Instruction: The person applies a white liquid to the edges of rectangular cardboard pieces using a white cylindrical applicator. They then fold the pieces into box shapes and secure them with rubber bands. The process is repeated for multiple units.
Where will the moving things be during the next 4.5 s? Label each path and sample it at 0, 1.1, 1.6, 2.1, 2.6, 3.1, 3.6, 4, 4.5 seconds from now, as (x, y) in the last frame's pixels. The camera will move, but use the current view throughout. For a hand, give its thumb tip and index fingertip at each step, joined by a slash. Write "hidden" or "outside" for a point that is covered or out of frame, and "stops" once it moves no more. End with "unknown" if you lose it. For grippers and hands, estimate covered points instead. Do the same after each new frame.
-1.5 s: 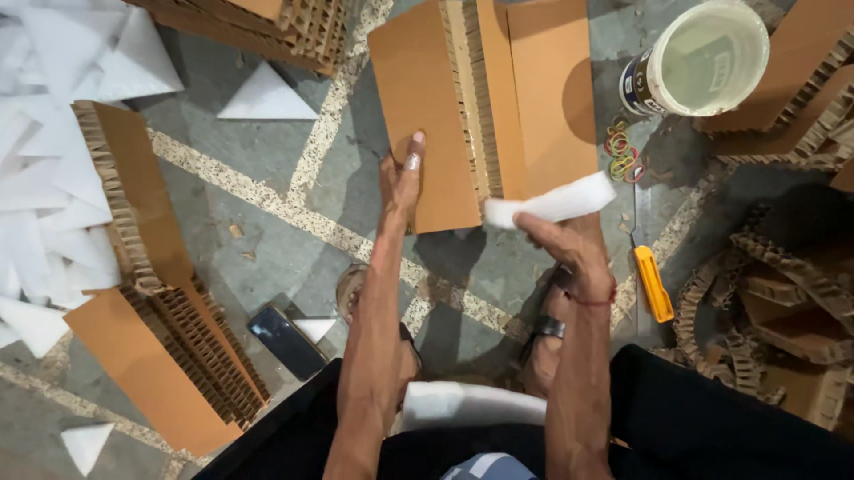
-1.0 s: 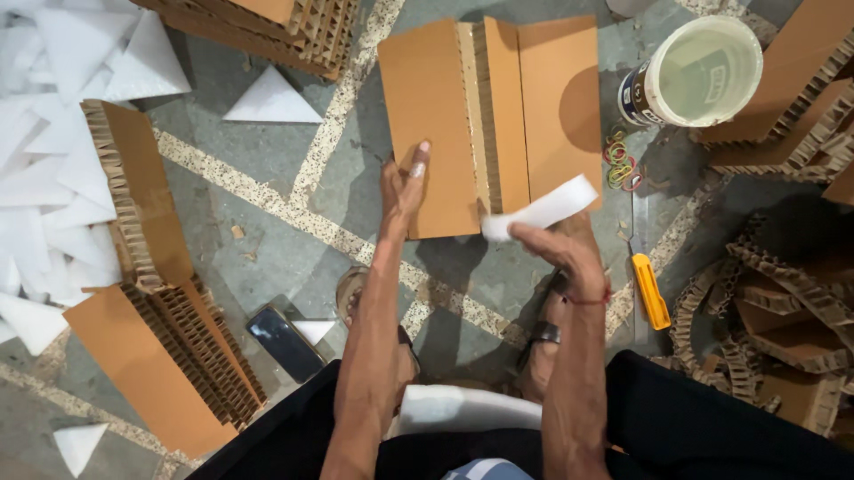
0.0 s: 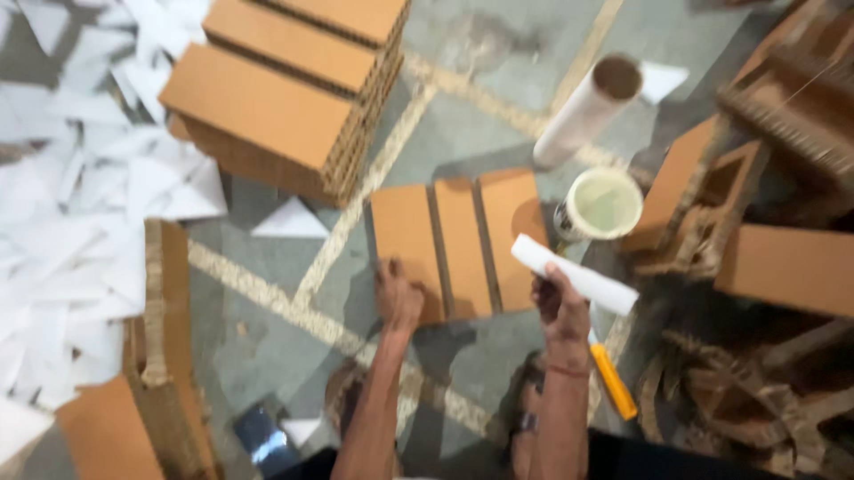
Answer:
white foam applicator stick: (574, 275) (616, 292) (607, 289) (627, 291) (619, 286) (614, 285) (612, 284) (611, 283) (618, 285)
left hand: (418, 284)/(395, 258) (430, 304)/(401, 269) (435, 300)/(399, 257) (431, 296)/(396, 254) (436, 294)/(399, 252) stops
right hand: (552, 268)/(548, 263) (599, 279)/(586, 269) (589, 277)/(580, 269) (605, 272)/(600, 264) (598, 269)/(595, 262) (593, 270)/(592, 264) (591, 271)/(588, 264) (590, 269)/(587, 263) (597, 276)/(595, 269)

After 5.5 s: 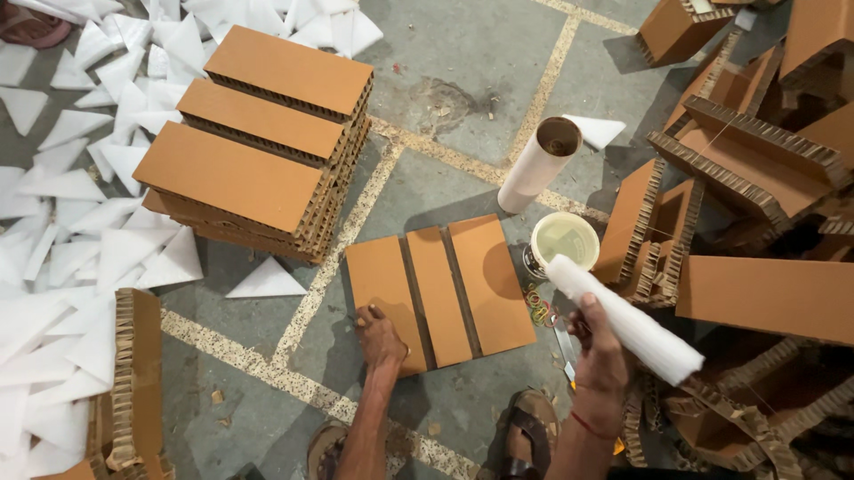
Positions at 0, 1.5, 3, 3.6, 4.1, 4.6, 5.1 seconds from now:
white foam applicator stick: (623, 320) (624, 236) (495, 316) (487, 332) (483, 342) (491, 344) (488, 297)
left hand: (401, 345)/(368, 308) (408, 357)/(370, 315) (406, 354)/(370, 310) (412, 333)/(384, 297) (441, 257)/(421, 239) (409, 266)/(411, 242) (418, 290)/(428, 264)
right hand: (590, 293)/(585, 289) (612, 237)/(627, 240) (483, 321)/(493, 315) (470, 326)/(481, 328) (469, 337)/(474, 327) (472, 328)/(479, 321) (466, 275)/(474, 265)

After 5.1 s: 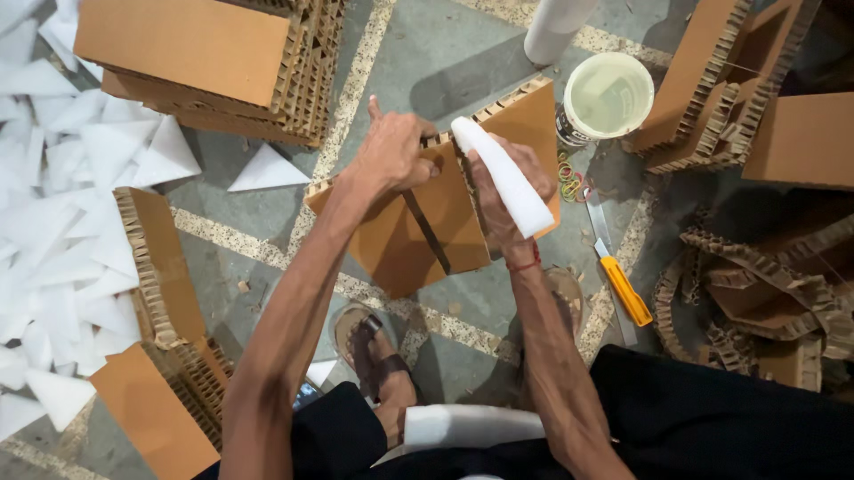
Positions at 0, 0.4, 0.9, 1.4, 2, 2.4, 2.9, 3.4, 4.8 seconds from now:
white foam applicator stick: (503, 176) (511, 219) (508, 170) (520, 207) (523, 222) (510, 227) (504, 192) (520, 201) (512, 219)
right hand: (474, 149)/(485, 135) (489, 213)/(497, 208) (485, 156)/(493, 141) (493, 196)/(505, 187) (498, 212)/(509, 200) (494, 221)/(502, 210) (490, 185)/(496, 167) (496, 189)/(503, 177) (498, 218)/(503, 209)

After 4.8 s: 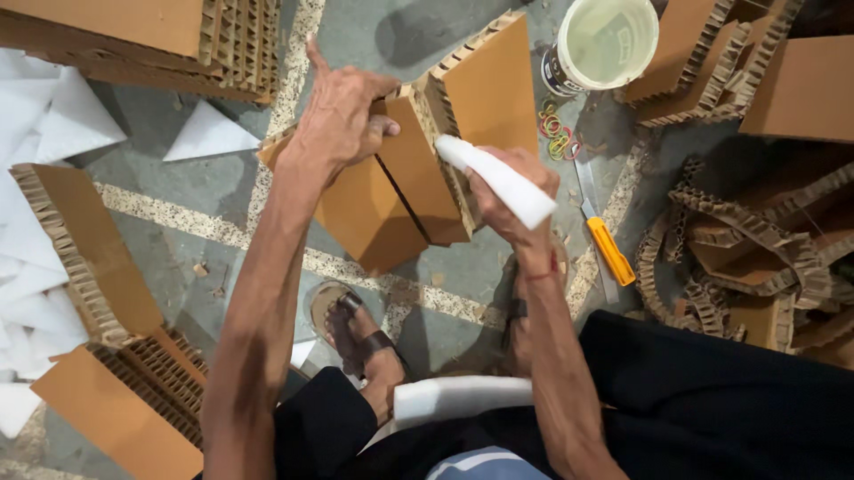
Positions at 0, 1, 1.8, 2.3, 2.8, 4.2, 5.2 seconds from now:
grooved three-panel cardboard piece: (422, 163) (410, 156) (401, 154) (407, 145) (409, 141) (418, 140) (421, 140)
white foam applicator stick: (496, 179) (489, 184) (489, 178) (493, 163) (495, 159) (519, 168) (518, 176)
left hand: (389, 121)/(396, 82) (451, 243)/(462, 238) (431, 228)/(442, 217) (433, 226)/(446, 227) (437, 226)/(450, 217) (446, 222)/(458, 219) (448, 223)/(457, 220)
right hand: (480, 178)/(486, 168) (473, 201)/(478, 185) (472, 201)/(480, 182) (475, 188)/(480, 176) (474, 182)/(482, 161) (483, 189)/(496, 174) (480, 202)/(490, 167)

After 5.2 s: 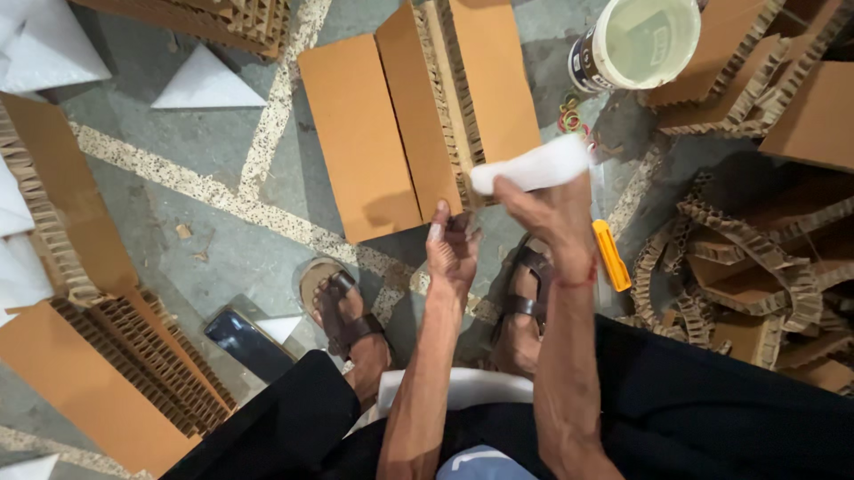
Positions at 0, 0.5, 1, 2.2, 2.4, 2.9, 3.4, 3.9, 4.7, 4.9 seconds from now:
grooved three-panel cardboard piece: (422, 112) (422, 122) (422, 125) (428, 111) (431, 112) (434, 109) (437, 106) stops
white foam applicator stick: (531, 167) (686, 138) (713, 13) (732, 30) (711, 60) (545, 187) (523, 210) (517, 203) (484, 86) (481, 50)
left hand: (442, 205)/(451, 203) (440, 215)/(453, 232) (458, 210)/(447, 174) (467, 210)/(447, 163) (465, 209)/(448, 163) (459, 202)/(448, 163) (463, 199)/(446, 162) (460, 196)/(448, 159) stops
right hand: (488, 191)/(501, 153) (630, 137)/(677, 124) (686, 29)/(707, 8) (722, 34)/(722, 41) (707, 61)/(696, 73) (520, 188)/(533, 184) (502, 205)/(511, 198) (497, 192)/(504, 190) (465, 73)/(472, 75) (461, 36)/(471, 35)

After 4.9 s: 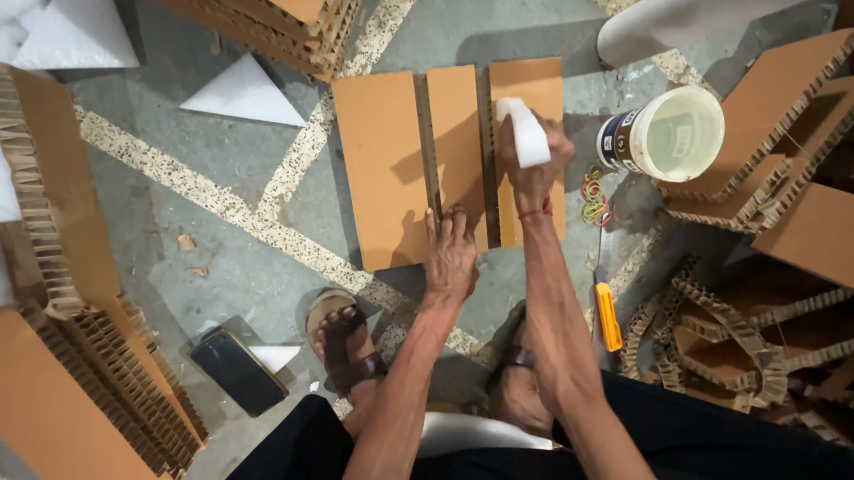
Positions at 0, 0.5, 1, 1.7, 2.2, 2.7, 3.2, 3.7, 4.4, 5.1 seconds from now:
white foam applicator stick: (524, 131) (520, 57) (530, 37) (529, 74) (530, 160) (533, 225) (527, 130) (535, 220) (544, 206) (563, 241)
left hand: (464, 251)/(460, 222) (462, 251)/(460, 215) (461, 253)/(460, 210) (464, 249)/(462, 208) (463, 247)/(465, 221) (467, 252)/(464, 218) (462, 255)/(466, 216) (467, 246)/(464, 215) (467, 249)/(467, 217) (402, 217)/(366, 192)
right hand: (509, 114)/(517, 115) (499, 58)/(514, 62) (505, 48)/(515, 48) (510, 106)/(530, 96) (514, 185)/(533, 178) (516, 257)/(539, 250) (501, 139)/(514, 137) (519, 243)/(535, 245) (518, 218)/(535, 209) (530, 250)/(549, 231)

